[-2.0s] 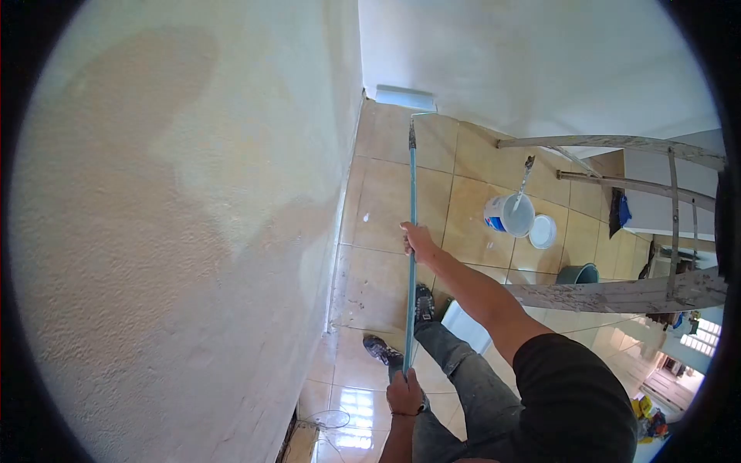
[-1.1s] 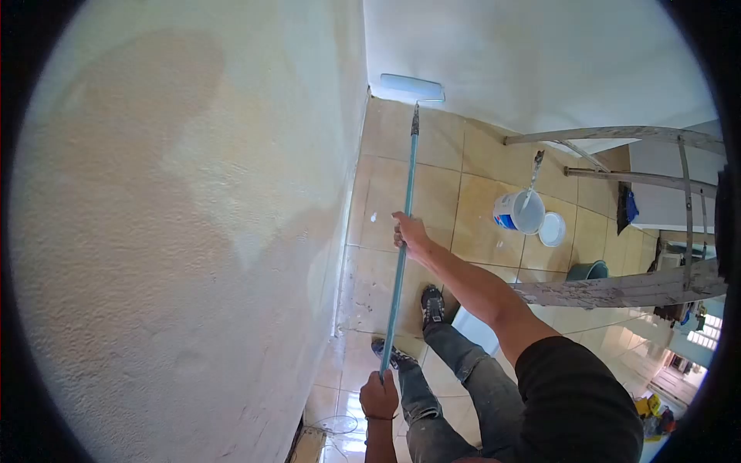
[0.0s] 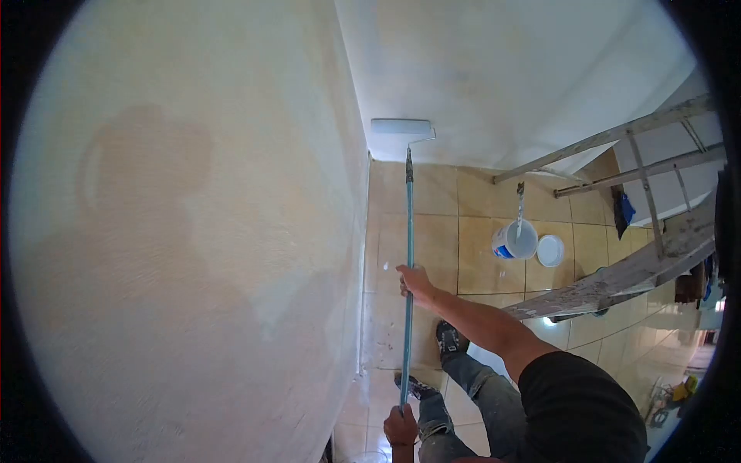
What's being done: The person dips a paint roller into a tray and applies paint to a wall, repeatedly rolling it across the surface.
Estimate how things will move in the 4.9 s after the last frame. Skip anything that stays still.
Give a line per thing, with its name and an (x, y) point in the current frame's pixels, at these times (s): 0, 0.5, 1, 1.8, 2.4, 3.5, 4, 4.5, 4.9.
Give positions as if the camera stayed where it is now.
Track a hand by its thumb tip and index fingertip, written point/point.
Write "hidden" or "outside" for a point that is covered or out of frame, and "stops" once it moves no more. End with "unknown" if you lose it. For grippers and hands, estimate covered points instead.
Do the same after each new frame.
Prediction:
paint roller on blue extension pole: (410, 245) (421, 236) (460, 166) hidden hidden (447, 230) (450, 215) (525, 50) hidden
left hand: (406, 404)/(404, 414) (411, 436)/(402, 430) (407, 449)/(403, 444) outside (442, 445)/(445, 446) outside outside outside/(398, 456) outside
right hand: (397, 267)/(404, 272) (404, 276)/(412, 285) (450, 232)/(444, 274) unknown

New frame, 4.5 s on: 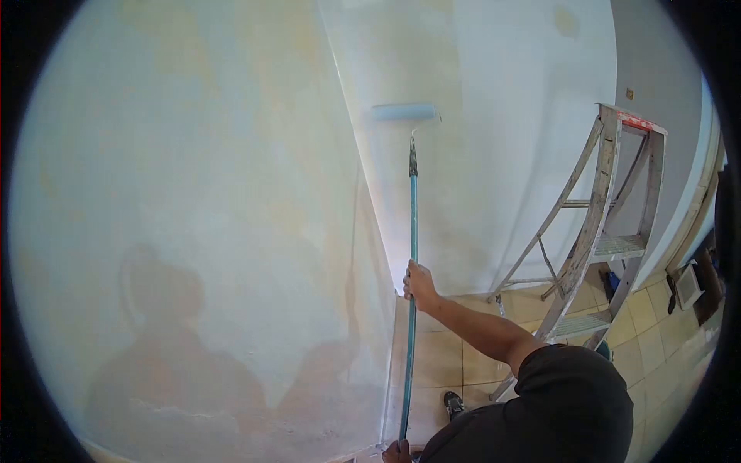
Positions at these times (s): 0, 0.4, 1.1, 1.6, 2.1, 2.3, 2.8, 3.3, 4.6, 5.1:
paint roller on blue extension pole: (415, 243) (415, 181) (427, 134) (435, 196) (439, 273) (435, 289) (432, 281) (429, 258) (429, 181) (433, 262)
left hand: (406, 449)/(398, 442) (408, 409)/(410, 417) (436, 374)/(440, 385) (442, 399)/(444, 406) (439, 442)/(439, 449) (431, 451)/(431, 459) (419, 451)/(418, 445) (421, 435)/(421, 432) (437, 378)/(438, 388) (434, 431)/(435, 439)
right hand: (411, 260)/(410, 274) (411, 197)/(410, 211) (420, 141)/(422, 156) (433, 210)/(433, 225) (437, 286)/(435, 297) (433, 302)/(432, 313) (428, 296)/(427, 309) (425, 271)/(423, 285) (427, 196)/(429, 211) (431, 274)/(432, 288)

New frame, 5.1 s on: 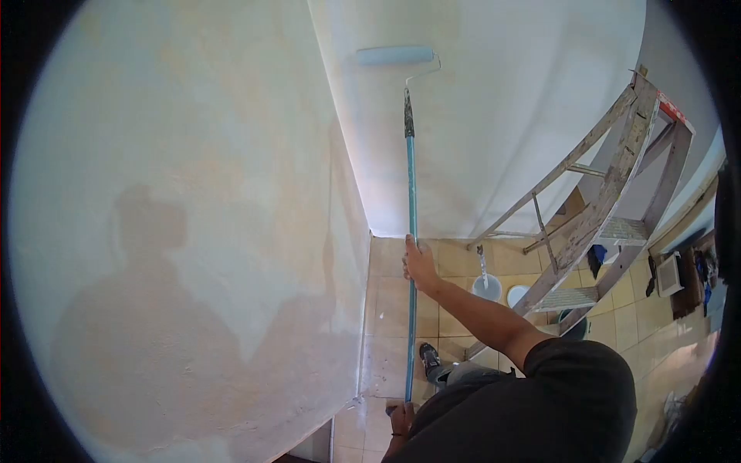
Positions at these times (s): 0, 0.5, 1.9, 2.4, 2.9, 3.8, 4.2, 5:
paint roller on blue extension pole: (412, 215) (410, 256) (411, 270) (413, 273) (414, 275) (415, 282) (417, 279) (415, 256)
left hand: (409, 403)/(410, 410) (403, 429)/(403, 436) (412, 376)/(409, 391) (419, 387)/(415, 402) (421, 387)/(418, 401) (416, 431)/(415, 440) (424, 418)/(423, 428) (410, 431)/(409, 437)
right hand: (409, 235)/(410, 251) (407, 270)/(407, 283) (403, 282)/(407, 287) (405, 284)/(409, 288) (407, 285)/(411, 290) (407, 295)/(411, 299) (409, 294)/(413, 298) (403, 277)/(409, 281)

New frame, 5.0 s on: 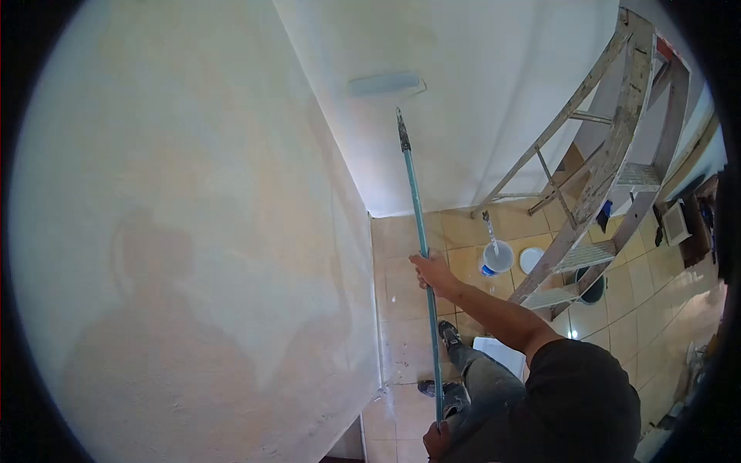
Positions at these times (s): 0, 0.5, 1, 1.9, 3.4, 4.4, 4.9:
paint roller on blue extension pole: (421, 231) (420, 248) (429, 316) (429, 262) (425, 286) (398, 270) (397, 268)
left hand: (444, 421)/(443, 427) (439, 423)/(438, 429) (433, 460)/outside (441, 347)/(437, 358) (447, 397)/(443, 405) (411, 349)/(407, 358) (413, 349)/(410, 358)
right hand: (412, 257)/(420, 260) (410, 276)/(417, 278) (418, 345)/(425, 345) (418, 283)/(423, 290) (421, 320)/(428, 323) (392, 290)/(397, 292) (393, 289)/(398, 291)

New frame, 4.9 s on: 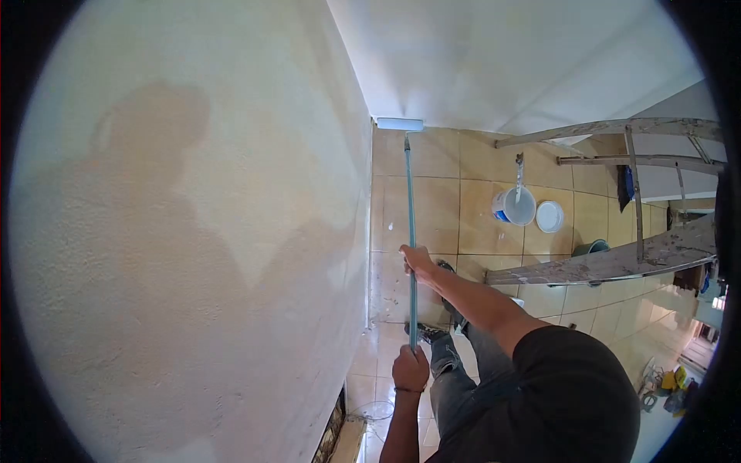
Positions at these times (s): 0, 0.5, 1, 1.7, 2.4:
paint roller on blue extension pole: (411, 225) (408, 225) (409, 230) (428, 296) (465, 330)
left hand: (420, 347)/(413, 352) (416, 347)/(410, 351) (419, 352)/(414, 358) (423, 433)/(421, 434) (430, 446)/(429, 447)
right hand: (400, 249)/(406, 252) (397, 249)/(405, 253) (399, 252)/(406, 257) (412, 358)/(417, 358) (429, 317)/(428, 325)

